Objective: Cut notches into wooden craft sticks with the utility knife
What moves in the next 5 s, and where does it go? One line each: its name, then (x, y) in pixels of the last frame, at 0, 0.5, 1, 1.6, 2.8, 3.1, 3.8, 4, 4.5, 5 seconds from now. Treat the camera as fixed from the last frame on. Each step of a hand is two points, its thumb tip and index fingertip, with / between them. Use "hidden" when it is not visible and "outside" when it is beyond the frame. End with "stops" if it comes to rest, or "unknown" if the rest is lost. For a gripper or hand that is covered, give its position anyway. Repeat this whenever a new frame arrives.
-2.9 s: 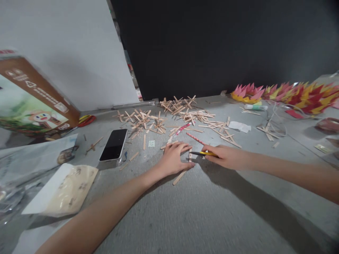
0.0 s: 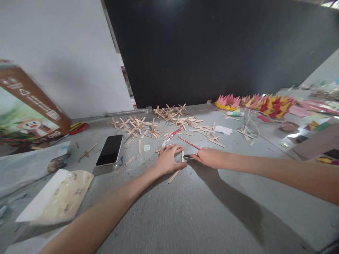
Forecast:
yellow and black utility knife: (192, 157) (186, 153) (188, 150) (190, 147) (188, 149) stops
wooden craft stick: (183, 157) (183, 154) (182, 155) (175, 142) (179, 145) stops
left hand: (187, 165)/(184, 149) (187, 164)/(183, 148) (186, 164)/(182, 143) (179, 148)/(176, 149) (179, 147)/(179, 154) stops
right hand: (191, 156)/(202, 162) (185, 154)/(191, 154) unknown

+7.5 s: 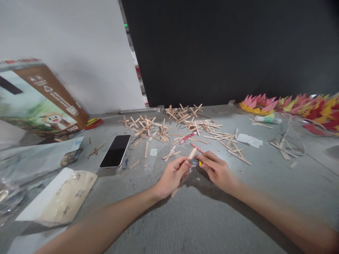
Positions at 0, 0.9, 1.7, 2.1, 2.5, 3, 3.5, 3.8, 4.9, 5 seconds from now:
yellow and black utility knife: (200, 163) (200, 164) (199, 161) (201, 161) (202, 161) (202, 163) (209, 163) (208, 166) stops
red patterned pencil: (201, 152) (201, 152) (201, 152) (201, 152) (201, 152) (201, 152) (194, 162) stops
left hand: (190, 161)/(190, 169) (190, 161)/(190, 170) (190, 161)/(191, 169) (190, 161)/(190, 169) (192, 162)/(191, 170) (191, 162)/(190, 172) (192, 163)/(190, 173) (194, 169)/(191, 177) (193, 168)/(190, 179) (193, 167)/(191, 176)
right hand: (202, 165)/(193, 159) (202, 165)/(194, 159) (200, 164)/(194, 158) (202, 164)/(195, 157) (203, 164)/(195, 158) (206, 163)/(199, 160) (200, 165)/(199, 160) (195, 165)/(196, 168) (197, 166)/(201, 174) (198, 166)/(200, 173)

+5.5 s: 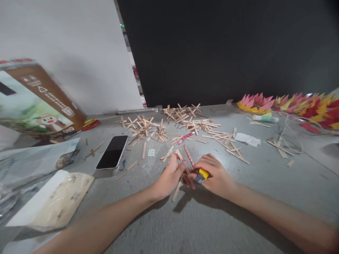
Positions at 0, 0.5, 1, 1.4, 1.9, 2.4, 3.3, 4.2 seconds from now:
yellow and black utility knife: (203, 174) (209, 175) (209, 171) (200, 165) stops
wooden craft stick: (181, 157) (187, 165) (191, 163) (187, 153) (191, 157) stops
left hand: (188, 160)/(184, 164) (195, 169)/(193, 165) (192, 165)/(190, 175) (186, 160)/(182, 170) (188, 162)/(184, 173) stops
right hand: (193, 173)/(195, 172) (201, 166)/(198, 168) (205, 163)/(196, 159) (201, 168)/(192, 165) (200, 166)/(191, 163) (201, 166)/(192, 163) (200, 164)/(192, 162) (200, 164)/(191, 161)

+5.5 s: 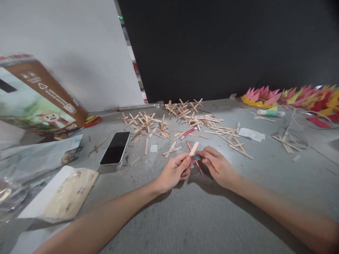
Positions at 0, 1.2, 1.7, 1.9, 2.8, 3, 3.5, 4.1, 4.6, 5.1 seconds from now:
yellow and black utility knife: (201, 158) (210, 148) (213, 161) (213, 159) (205, 158) (201, 158) stops
wooden craft stick: (193, 151) (188, 149) (192, 158) (193, 155) (183, 151) (188, 151) (189, 150) stops
left hand: (191, 158)/(189, 168) (187, 154)/(184, 164) (188, 155)/(188, 169) (188, 152)/(191, 157) (190, 155)/(190, 161) (191, 156)/(188, 165) (188, 155)/(188, 162) (190, 156)/(188, 165) stops
right hand: (203, 160)/(193, 156) (211, 151)/(205, 146) (203, 160)/(201, 162) (202, 157)/(202, 163) (202, 163)/(197, 155) (203, 160)/(194, 155) stops

